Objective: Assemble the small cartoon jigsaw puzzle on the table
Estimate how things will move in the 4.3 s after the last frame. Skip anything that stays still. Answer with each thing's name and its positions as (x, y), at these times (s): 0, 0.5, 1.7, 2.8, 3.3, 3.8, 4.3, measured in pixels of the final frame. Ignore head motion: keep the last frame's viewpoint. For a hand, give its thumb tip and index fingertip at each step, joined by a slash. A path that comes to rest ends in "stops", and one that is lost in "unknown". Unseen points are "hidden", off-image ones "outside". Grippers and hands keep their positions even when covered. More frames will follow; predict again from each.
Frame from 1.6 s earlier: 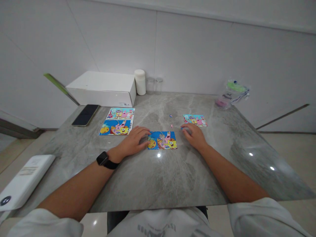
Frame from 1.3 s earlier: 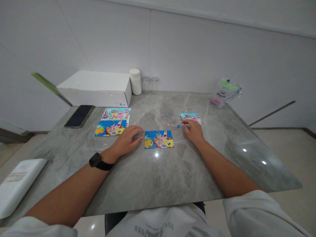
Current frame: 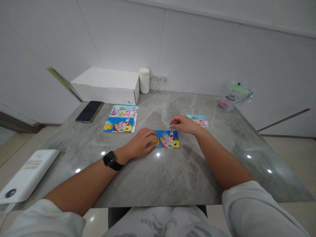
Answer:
small blue jigsaw piece: (172, 126) (164, 133) (163, 134) hidden hidden hidden hidden
small pink jigsaw piece: hidden hidden hidden (174, 126) (173, 127) (166, 137) (166, 137)
left hand: (156, 146)/(160, 141) (159, 155)/(164, 145) (159, 156)/(164, 146) (156, 150)/(160, 143) (157, 152)/(162, 145) (157, 154)/(164, 148) (158, 156)/(165, 149)
right hand: (173, 127)/(171, 126) (166, 133)/(164, 134) (164, 134)/(164, 134) (175, 127)/(174, 126) (174, 128)/(173, 126) (167, 139)/(167, 138) (167, 139)/(166, 138)

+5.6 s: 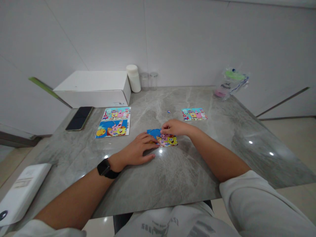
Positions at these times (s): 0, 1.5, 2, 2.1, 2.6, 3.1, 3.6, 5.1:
small blue and pink jigsaw piece: (168, 112) (168, 112) (168, 112) (168, 112) (168, 112) (168, 112) (171, 114) (168, 121)
left hand: (154, 156)/(162, 148) (155, 157)/(162, 148) (155, 157)/(162, 148) (155, 157)/(162, 148) (155, 157)/(162, 148) (155, 157)/(161, 148) (155, 156)/(160, 149) (161, 145)/(162, 143)
right hand: (161, 133)/(164, 136) (162, 131)/(162, 129) (164, 137)/(163, 136) (163, 137)/(163, 136) (163, 136)/(163, 135) (170, 115)/(170, 115) (172, 115)/(170, 114) (166, 120)/(166, 120)

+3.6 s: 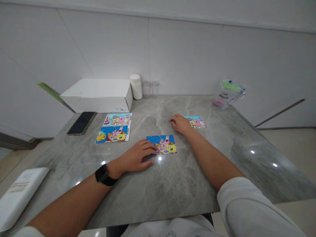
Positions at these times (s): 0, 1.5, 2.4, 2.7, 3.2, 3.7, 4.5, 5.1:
small blue and pink jigsaw piece: (170, 121) (168, 128) (169, 127) (167, 127) (162, 137) (161, 135) (165, 130) (162, 138)
left hand: (154, 163)/(158, 157) (160, 152)/(161, 150) (157, 150)/(160, 147) (157, 151)/(160, 149) (160, 163)/(165, 157) stops
right hand: (172, 122)/(170, 121) (165, 127)/(166, 127) (168, 126)/(169, 126) (167, 127)/(167, 127) (163, 139)/(162, 139) (162, 134)/(160, 135) (165, 131)/(166, 130) (163, 140)/(162, 140)

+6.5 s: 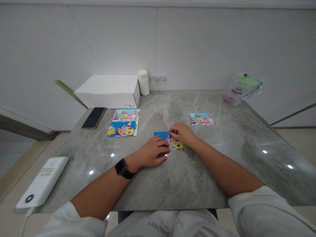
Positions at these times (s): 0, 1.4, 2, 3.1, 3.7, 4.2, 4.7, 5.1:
left hand: (167, 159)/(172, 154) (167, 160)/(174, 152) (168, 160)/(173, 152) (168, 161)/(173, 151) (168, 161)/(173, 151) (167, 158)/(173, 151) (167, 160)/(172, 154) (155, 146)/(159, 138)
right hand: (170, 133)/(170, 134) (171, 137)/(167, 136) (172, 135)/(169, 133) (170, 136)/(170, 136) (171, 133)/(170, 133) (172, 135)/(171, 135) (194, 134)/(192, 135) (187, 141)/(183, 137)

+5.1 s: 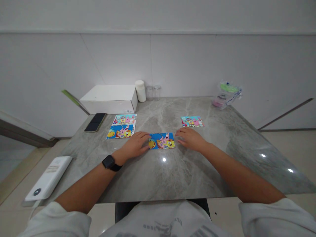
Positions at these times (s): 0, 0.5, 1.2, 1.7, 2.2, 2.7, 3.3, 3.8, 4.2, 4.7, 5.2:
blue cartoon jigsaw puzzle: (161, 141) (162, 140) (196, 141) (200, 136) stops
left hand: (149, 146)/(153, 138) (150, 147)/(152, 138) (183, 145)/(184, 139) (189, 141)/(189, 136) (185, 138)/(187, 134) (153, 133)/(157, 129) (150, 136)/(152, 134) (148, 136)/(151, 135) (150, 136)/(151, 136) (151, 138)/(152, 138) (151, 138)/(153, 139)
right hand: (178, 141)/(175, 137) (175, 147)/(171, 140) (210, 150)/(202, 141) (213, 143)/(205, 136) (212, 138)/(204, 132) (177, 134)/(170, 122) (167, 137)/(160, 132) (167, 138)/(160, 138) stops

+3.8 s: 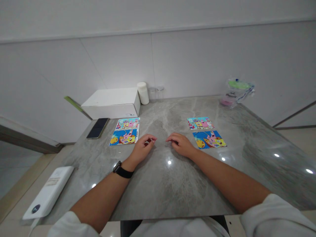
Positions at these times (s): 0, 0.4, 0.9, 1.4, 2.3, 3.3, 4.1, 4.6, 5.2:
blue cartoon jigsaw puzzle: (209, 140) (209, 140) (209, 140) (209, 140) (209, 140) (172, 144) (166, 148) stops
left hand: (154, 141)/(156, 140) (155, 142)/(157, 141) (156, 143)/(158, 144) (157, 144)/(158, 145) (157, 144)/(158, 142) (156, 143)/(157, 142) (160, 146)/(158, 139) (159, 146)/(158, 143) (162, 144)/(164, 142)
right hand: (173, 143)/(166, 143) (173, 143)/(166, 143) (172, 143)/(166, 144) (173, 143)/(166, 144) (177, 131)/(172, 128) (182, 141)/(183, 137) (172, 144)/(171, 138) (172, 146)/(171, 141) (169, 141)/(168, 142)

